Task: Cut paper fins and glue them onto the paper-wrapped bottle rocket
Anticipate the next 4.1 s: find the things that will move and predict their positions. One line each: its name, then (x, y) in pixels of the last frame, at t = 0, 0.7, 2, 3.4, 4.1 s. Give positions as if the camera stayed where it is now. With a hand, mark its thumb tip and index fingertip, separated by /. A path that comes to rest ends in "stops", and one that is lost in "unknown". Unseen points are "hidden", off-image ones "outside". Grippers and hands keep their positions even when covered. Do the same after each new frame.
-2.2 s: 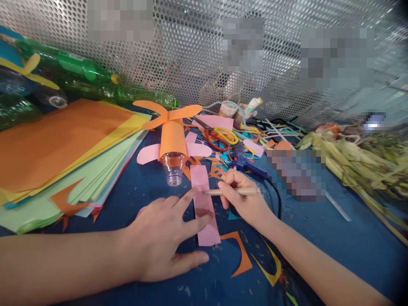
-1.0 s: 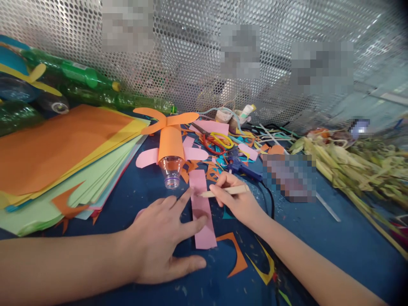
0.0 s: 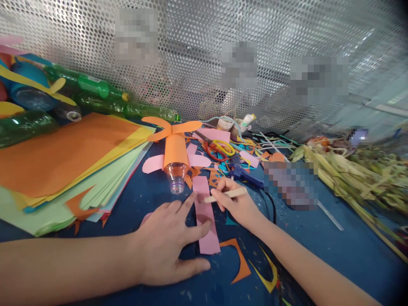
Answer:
pink paper strip: (205, 215) (205, 215) (205, 215) (206, 215) (210, 223)
beige pen: (225, 196) (224, 194) (224, 190) (233, 198) (235, 204)
right hand: (211, 190)/(220, 197) (210, 188)/(218, 196) (210, 185)/(215, 187) (218, 194)/(227, 200) (216, 196)/(217, 196)

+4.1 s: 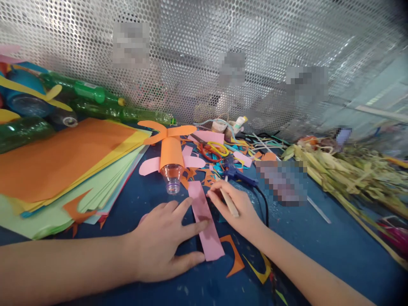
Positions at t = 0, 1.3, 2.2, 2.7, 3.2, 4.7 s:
pink paper strip: (205, 220) (206, 198) (211, 213) (208, 226) (209, 226) (212, 225)
beige pen: (228, 201) (241, 187) (234, 196) (236, 188) (229, 196) (224, 197)
left hand: (201, 257)/(210, 225) (190, 223)/(197, 225) (185, 211)/(196, 202) (200, 247)/(204, 226) (201, 252)/(207, 224) (201, 251)/(209, 220)
right hand: (211, 194)/(211, 195) (223, 183)/(230, 177) (214, 202)/(222, 195) (231, 178)/(222, 178) (216, 186)/(229, 196) (212, 188)/(222, 196)

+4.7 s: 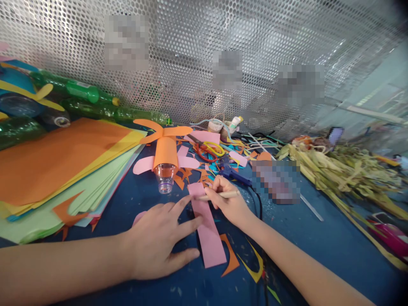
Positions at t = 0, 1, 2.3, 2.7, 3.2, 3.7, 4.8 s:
beige pen: (218, 196) (216, 195) (221, 193) (226, 194) (227, 197) (228, 197) (220, 197)
left hand: (195, 252)/(203, 220) (196, 250)/(205, 220) (195, 250)/(205, 222) (195, 251)/(204, 222) (195, 251)/(203, 222) (194, 251)/(202, 222) (176, 201)/(186, 195)
right hand: (206, 188)/(216, 195) (205, 187)/(214, 194) (209, 184)/(218, 192) (213, 185)/(223, 194) (215, 189)/(225, 196) (215, 191)/(226, 198) (220, 182)/(228, 195)

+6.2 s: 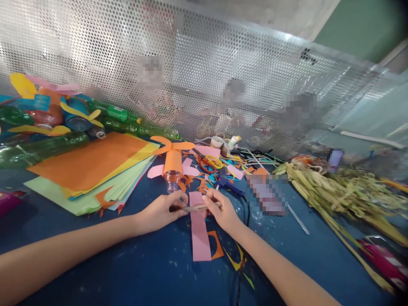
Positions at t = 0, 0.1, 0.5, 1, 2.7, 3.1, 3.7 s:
pink paper strip: (199, 225) (199, 225) (200, 227) (198, 227) (194, 187) (188, 176) (186, 175)
beige pen: (201, 207) (204, 203) (217, 177) (215, 183) hidden (232, 193) (232, 193)
red and yellow scissors: (208, 162) (208, 162) (208, 162) (208, 162) (225, 173) (208, 184) (204, 185)
left hand: (187, 212)/(188, 207) (190, 211)/(190, 202) (198, 218)/(199, 202) (198, 217)/(199, 194) (199, 172)/(198, 183) (193, 162)/(191, 173) (191, 163)/(186, 175)
right hand: (202, 197)/(207, 207) (215, 186)/(214, 200) (223, 182)/(220, 180) (222, 190)/(218, 183) (210, 172)/(207, 179) (202, 184)/(203, 201) (198, 186)/(202, 198)

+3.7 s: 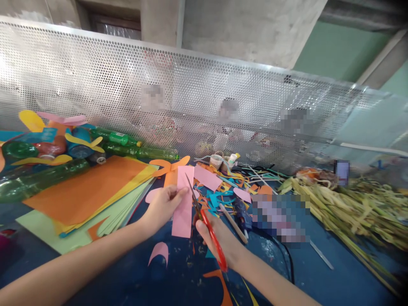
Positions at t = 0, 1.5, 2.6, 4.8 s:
left hand: (188, 190)/(183, 203) (190, 190)/(183, 205) (188, 187)/(191, 193) (187, 187)/(188, 193)

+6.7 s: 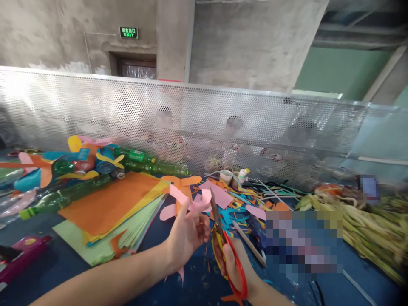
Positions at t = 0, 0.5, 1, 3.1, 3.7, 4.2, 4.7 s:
pink paper strip: (190, 201) (190, 210) (184, 205) (180, 194) (182, 194) (183, 195) (187, 205)
red and yellow scissors: (221, 235) (215, 241) hidden (220, 238) (221, 236) (222, 234) (227, 235)
left hand: (190, 198)/(209, 211) (201, 211)/(197, 206) (196, 207)/(193, 210) (198, 192)/(200, 191) (200, 192)/(205, 193) (201, 194)/(205, 195) (207, 201)/(211, 200)
right hand: (220, 239)/(217, 255) (212, 253)/(222, 265) unknown

